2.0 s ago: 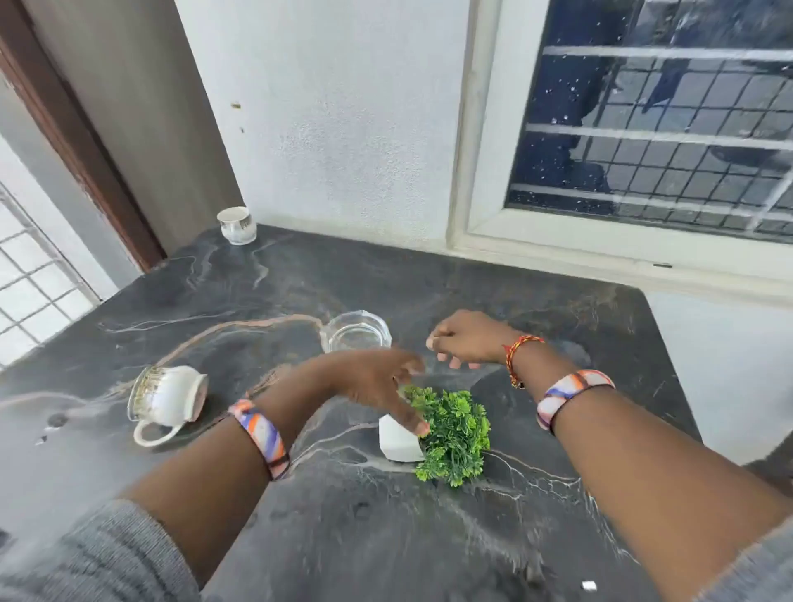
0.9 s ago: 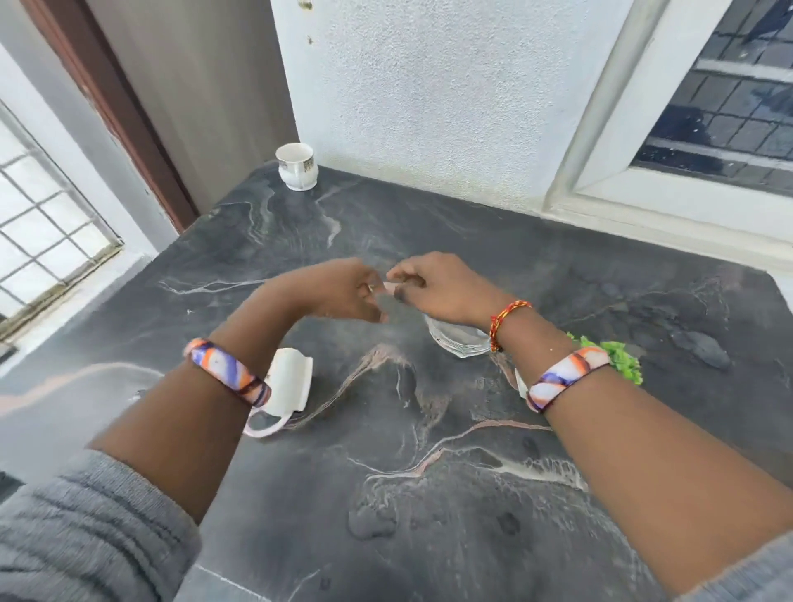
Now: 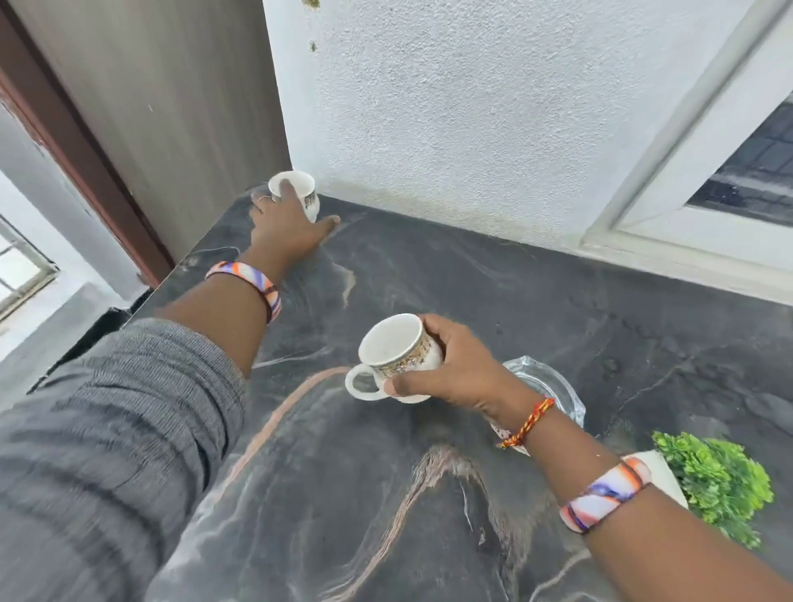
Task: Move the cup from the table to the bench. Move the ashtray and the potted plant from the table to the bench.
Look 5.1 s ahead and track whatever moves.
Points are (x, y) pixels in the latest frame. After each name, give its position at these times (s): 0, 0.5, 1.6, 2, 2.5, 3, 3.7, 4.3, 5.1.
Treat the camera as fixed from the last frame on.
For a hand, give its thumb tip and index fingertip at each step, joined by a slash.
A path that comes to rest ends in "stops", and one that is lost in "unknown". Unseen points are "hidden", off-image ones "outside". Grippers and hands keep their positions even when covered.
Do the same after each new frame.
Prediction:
white cup with gold pattern: (400, 357) (438, 328) outside hidden outside outside outside outside outside
white cup with gold pattern: (296, 195) (343, 203) outside outside outside outside outside outside outside
left hand: (337, 219)/(283, 182) (352, 201)/(335, 215) outside outside outside outside outside outside outside
right hand: (385, 388)/(390, 336) (418, 352)/(428, 307) outside unknown

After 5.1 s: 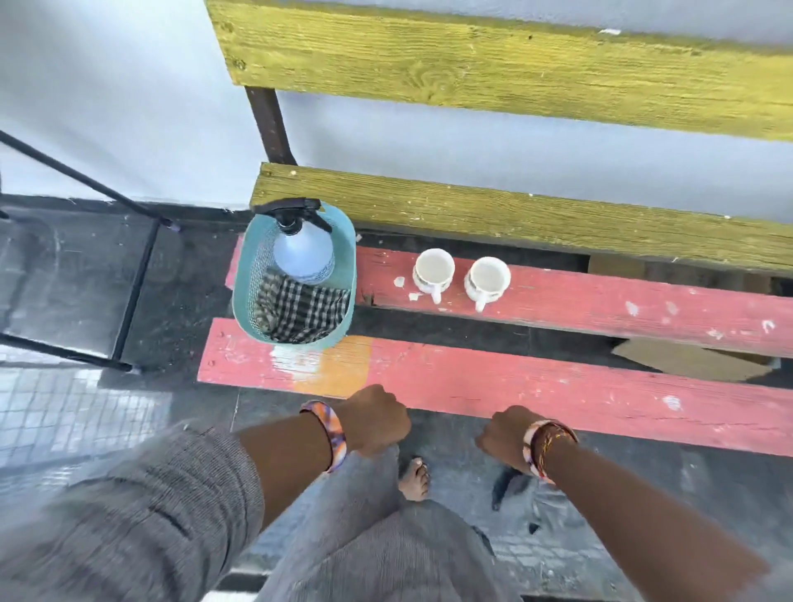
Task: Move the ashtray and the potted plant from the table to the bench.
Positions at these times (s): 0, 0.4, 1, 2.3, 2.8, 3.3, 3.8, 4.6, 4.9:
clear glass ashtray: outside outside outside outside outside outside (23, 248) (459, 210) (559, 260)
small green plant in white pot: outside outside outside outside outside outside (180, 356) (557, 317) (687, 352)
left hand: (377, 420)/(378, 423) (257, 446)/(271, 434) outside outside outside outside (40, 273)/(71, 272) (437, 233)/(470, 231) (532, 278)/(553, 274)
right hand: (503, 440)/(497, 442) (359, 418)/(357, 416) outside outside outside outside (154, 401)/(158, 395) (500, 337)/(510, 325) (638, 365)/(655, 357)

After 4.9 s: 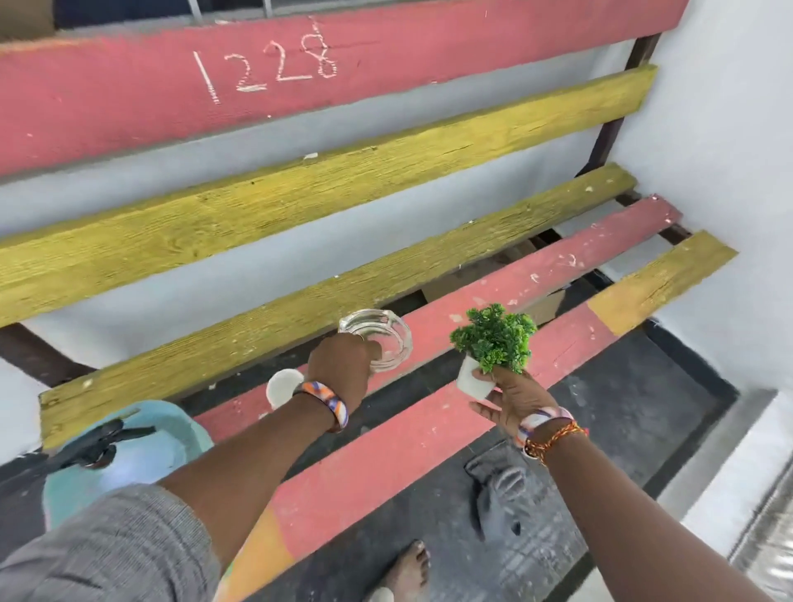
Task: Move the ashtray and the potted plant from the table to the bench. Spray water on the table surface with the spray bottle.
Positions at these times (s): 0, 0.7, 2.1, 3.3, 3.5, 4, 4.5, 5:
clear glass ashtray: (375, 339) (403, 334) (402, 339) (391, 351) stops
small green plant in white pot: (492, 348) (476, 310) (449, 308) stops
pale blue spray bottle with black trigger: (109, 459) (109, 459) (109, 459) outside outside outside outside hidden
left hand: (366, 361)/(381, 346) (404, 360)/(408, 349) (322, 399)/(323, 384) outside outside outside unknown
right hand: (472, 377)/(479, 361) (455, 337)/(473, 319) (389, 375)/(390, 360) unknown

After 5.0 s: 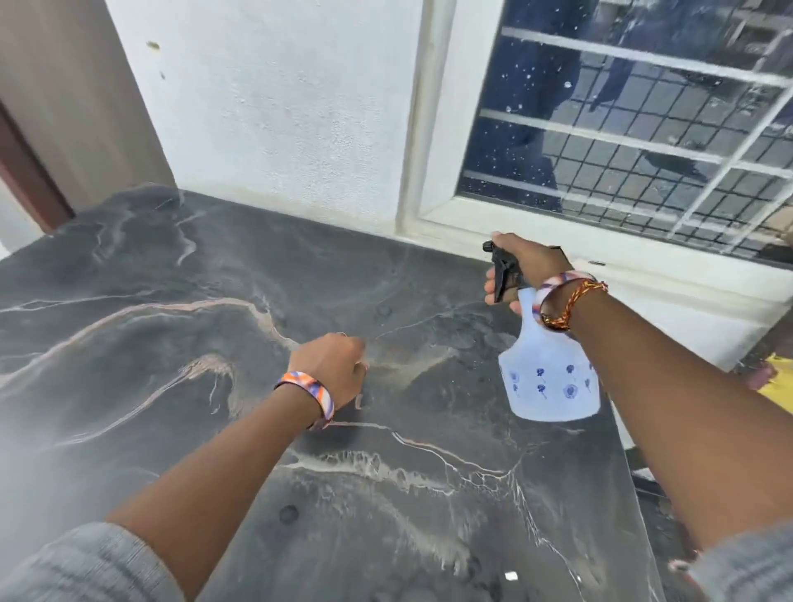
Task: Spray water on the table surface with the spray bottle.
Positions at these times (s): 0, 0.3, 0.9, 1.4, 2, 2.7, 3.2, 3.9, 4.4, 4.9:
pale blue spray bottle with black trigger: (545, 360) (444, 302) (345, 317) (378, 475) outside outside outside outside outside outside
left hand: (360, 356)/(356, 354) (290, 371)/(292, 361) (224, 405)/(226, 402) (137, 503)/(183, 498) (299, 592)/(331, 585) outside (439, 471)/(459, 471) (761, 481)/(757, 494) outside outside
right hand: (490, 235)/(489, 269) (375, 198)/(383, 222) (241, 219)/(258, 251) (236, 352)/(259, 379) outside outside (695, 452)/(698, 485) outside unknown

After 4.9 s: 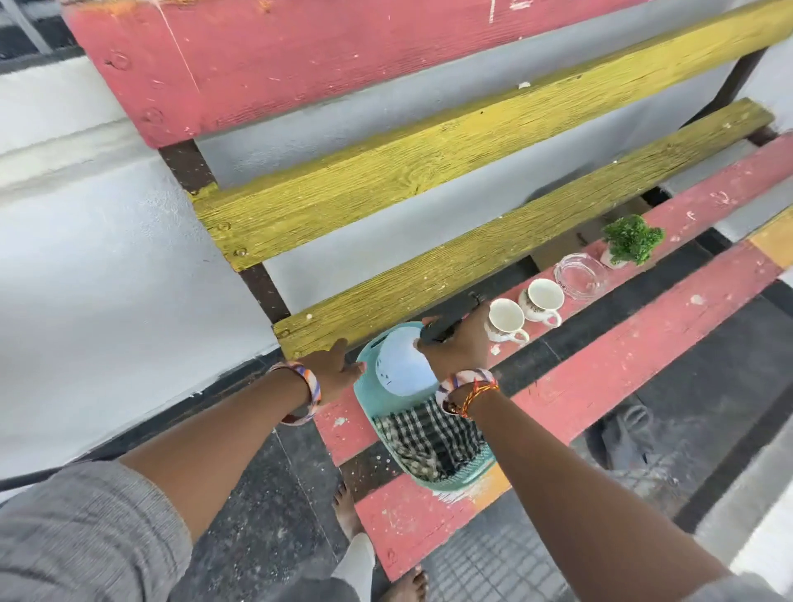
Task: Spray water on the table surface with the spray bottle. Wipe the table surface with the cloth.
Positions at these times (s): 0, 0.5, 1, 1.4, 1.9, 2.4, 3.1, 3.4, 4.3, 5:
black and white checkered cloth: (430, 441) (430, 441) (430, 441) (444, 417) (429, 436) (422, 422) (225, 584) outside hidden outside
left hand: (365, 362)/(347, 334) (360, 369)/(368, 344) (357, 370)/(361, 365) (356, 371)/(364, 359) (346, 424)/(342, 417) (418, 489)/(400, 417) (161, 517)/(158, 513) outside unknown
right hand: (423, 331)/(453, 307) (408, 376)/(448, 338) (446, 402)/(441, 369) (408, 426)/(385, 391) (433, 431)/(417, 409) (444, 396)/(432, 379) (108, 503)/(170, 391) outside/(38, 509) unknown

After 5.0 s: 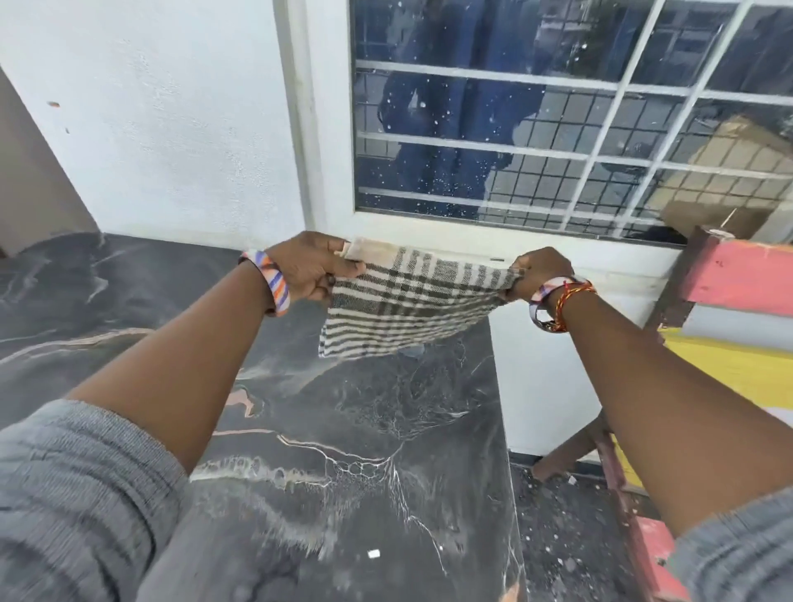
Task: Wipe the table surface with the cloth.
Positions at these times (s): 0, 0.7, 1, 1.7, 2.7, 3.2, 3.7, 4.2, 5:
black and white checkered cloth: (409, 300) (362, 474) (375, 471) (432, 436) (389, 299) (348, 296) (448, 331) (377, 372) (264, 293)
left hand: (362, 275)/(370, 266) (347, 386)/(357, 386) (307, 353)/(312, 342) (302, 306)/(296, 296) (299, 297)/(302, 296) (288, 295)/(289, 292) (295, 293)/(297, 298) (279, 294)/(289, 292) (220, 276)/(228, 268)
right hand: (510, 296)/(508, 290) (509, 394)/(492, 380) (359, 405)/(406, 391) (433, 384)/(478, 380) (365, 279)/(372, 263) (328, 277)/(334, 262) (454, 304)/(471, 292) (373, 342)/(402, 327) (242, 267)/(251, 251)

